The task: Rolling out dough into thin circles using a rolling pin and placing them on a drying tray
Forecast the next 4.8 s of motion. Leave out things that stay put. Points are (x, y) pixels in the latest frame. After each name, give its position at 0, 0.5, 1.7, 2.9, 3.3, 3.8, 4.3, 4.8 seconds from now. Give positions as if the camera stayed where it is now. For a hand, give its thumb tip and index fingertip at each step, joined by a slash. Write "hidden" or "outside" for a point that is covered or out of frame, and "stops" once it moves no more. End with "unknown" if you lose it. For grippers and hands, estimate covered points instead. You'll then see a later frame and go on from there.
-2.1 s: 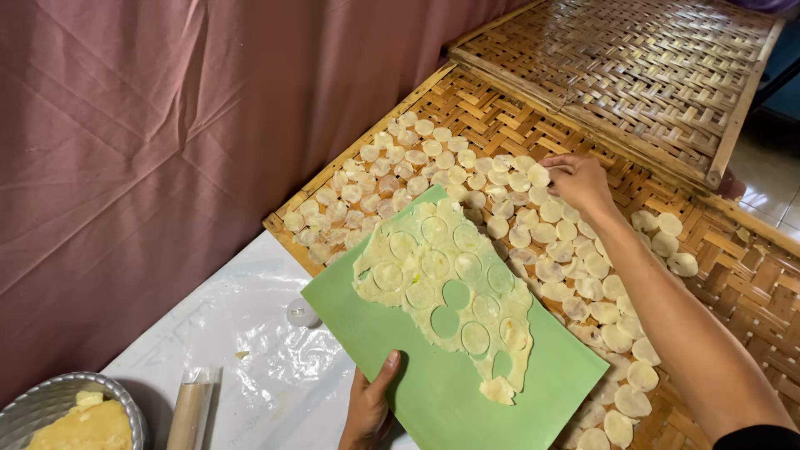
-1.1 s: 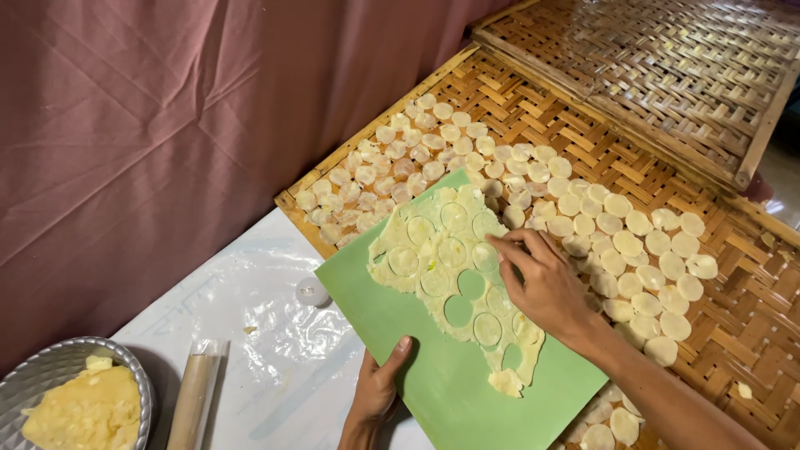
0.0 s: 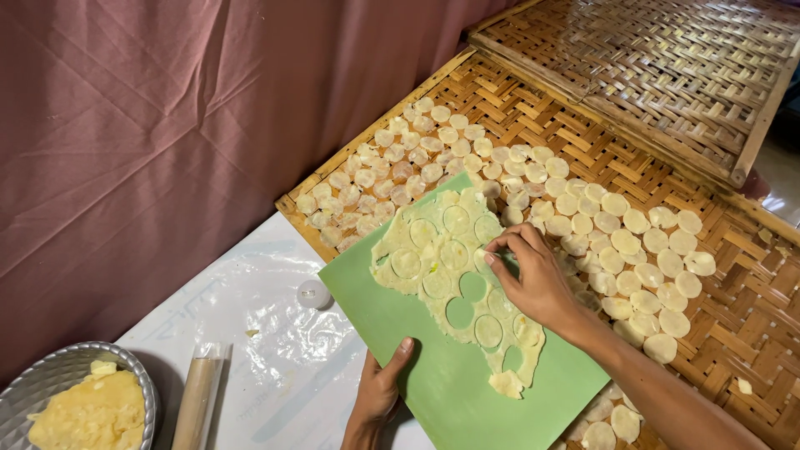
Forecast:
thin dough circle: (484, 259) (512, 243) (578, 169) (572, 173) stops
right hand: (490, 258)/(493, 252) (524, 249)/(520, 237) (607, 179)/(583, 164) (461, 266)/(463, 256) (467, 281)/(458, 273) (454, 264)/(455, 246) (453, 272)/(452, 266) (473, 287)/(463, 277)

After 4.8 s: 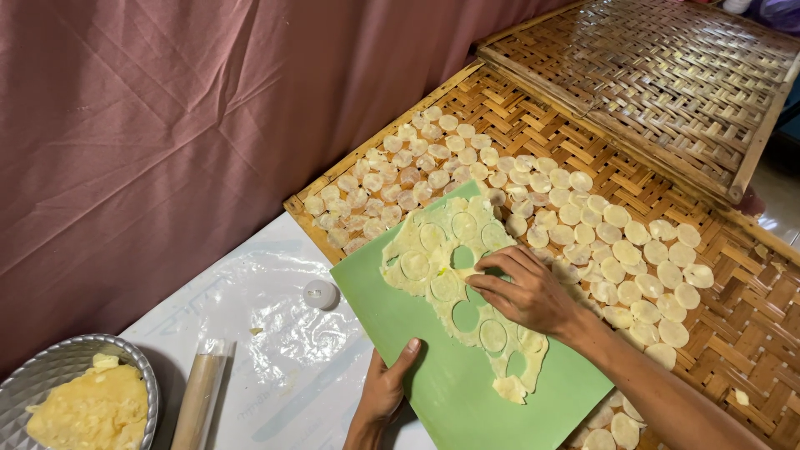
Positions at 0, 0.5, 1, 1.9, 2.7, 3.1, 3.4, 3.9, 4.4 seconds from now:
right hand: (480, 289)/(471, 279) (471, 270)/(464, 255) (472, 260)/(460, 246) (472, 271)/(457, 251) (467, 273)/(468, 261) (470, 266)/(473, 262) (477, 264)/(482, 261) (486, 255)/(489, 250) (493, 254)/(467, 244)

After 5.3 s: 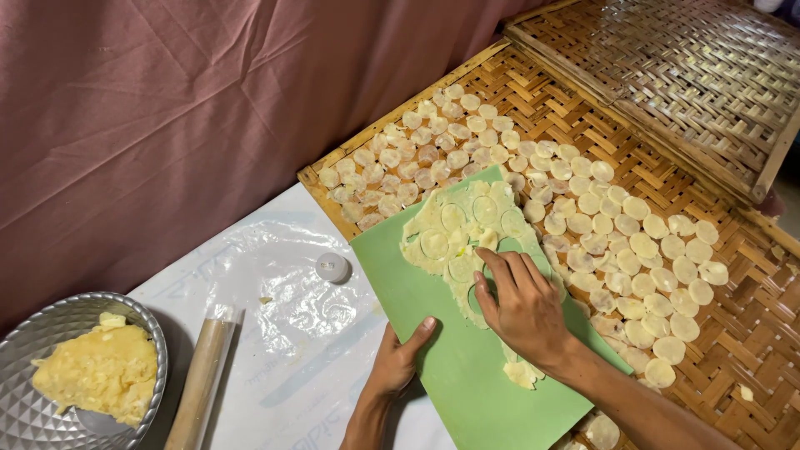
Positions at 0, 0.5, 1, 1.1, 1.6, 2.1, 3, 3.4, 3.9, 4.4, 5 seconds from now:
rolled dough sheet with circle cutouts: (479, 262) (473, 264) (474, 264) (474, 266) (463, 270) (481, 261) (487, 255) (487, 255) (480, 253) stops
thin dough circle: (461, 269) (461, 269) (462, 270) (462, 270) (462, 271) (460, 294) (535, 126) (536, 125) (520, 117) stops
left hand: (431, 324)/(438, 314) (432, 324)/(440, 315) (434, 324)/(441, 313) (435, 325)/(442, 316) (434, 324)/(440, 313) (433, 324)/(438, 312) (425, 325)/(421, 310) (425, 325)/(423, 308) stops
right hand: (484, 275)/(482, 247) (481, 272)/(478, 256) (479, 272)/(474, 254) (478, 274)/(475, 259) (471, 280)/(471, 266) (473, 304)/(465, 286) (538, 126)/(538, 114) (563, 131)/(536, 104) (535, 211)/(529, 191) (526, 222)/(517, 198) (530, 224)/(520, 206)

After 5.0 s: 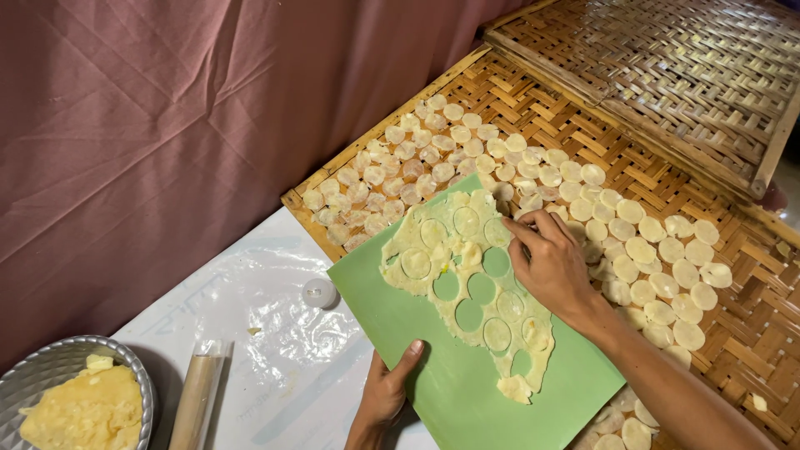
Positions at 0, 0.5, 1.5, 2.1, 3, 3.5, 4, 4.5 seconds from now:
rolled dough sheet with circle cutouts: (470, 271) (470, 272) (470, 274) (472, 274) (471, 274) (449, 275) (434, 291) (437, 297)
thin dough circle: (496, 231) (496, 234) (520, 128) (507, 120) (505, 130) stops
right hand: (517, 241)/(505, 223) (505, 242)/(508, 234) (524, 129)/(525, 125) (533, 130)/(512, 117) (547, 136)/(522, 118) (447, 266)/(428, 247) (432, 272)/(411, 258) (422, 279)/(422, 268)

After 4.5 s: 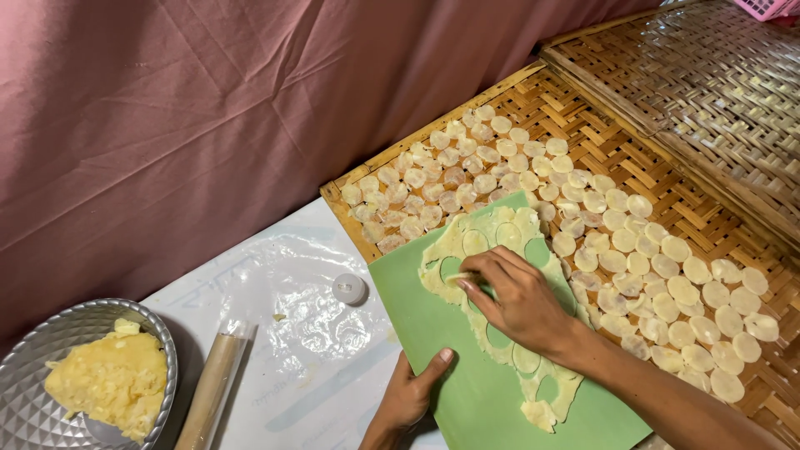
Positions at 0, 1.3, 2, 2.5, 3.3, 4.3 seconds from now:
rolled dough sheet with circle cutouts: (470, 304) (504, 283) (496, 289) (496, 291) (499, 287) (502, 286)
thin dough circle: (460, 279) (539, 128) stops
thin dough circle: (474, 243) (475, 236) (472, 240) (473, 241) (485, 250) (521, 253)
right hand: (463, 283)/(465, 273) (551, 131)/(555, 110) (488, 247)/(482, 233) (481, 245)/(478, 229) (497, 254)/(491, 244) (542, 255)/(534, 249)

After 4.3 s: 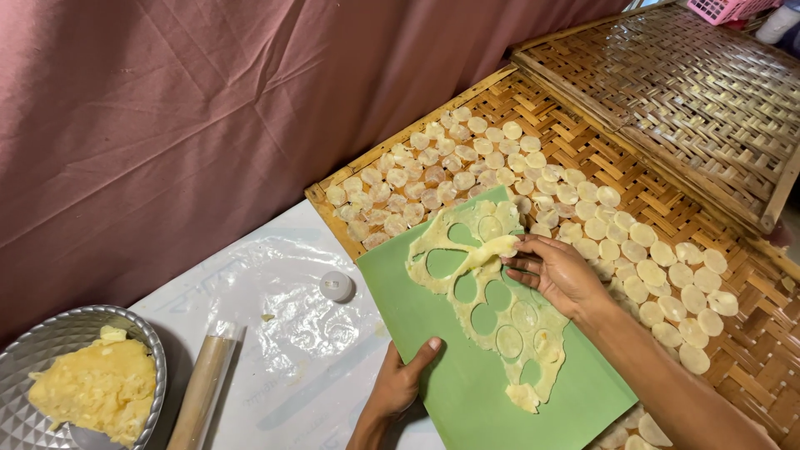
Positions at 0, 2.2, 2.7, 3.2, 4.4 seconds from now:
green plastic mat: (489, 333) hidden hidden (483, 317) (483, 324)
thin dough circle: (502, 246) (477, 98) (479, 97) (473, 95) (473, 95)
thin dough circle: (490, 228) hidden hidden (491, 239) (508, 226)
right hand: (523, 248)/(515, 242) (485, 102)/(479, 99) (490, 109)/(481, 94) (503, 150)/(498, 140) (521, 229)/(524, 219)

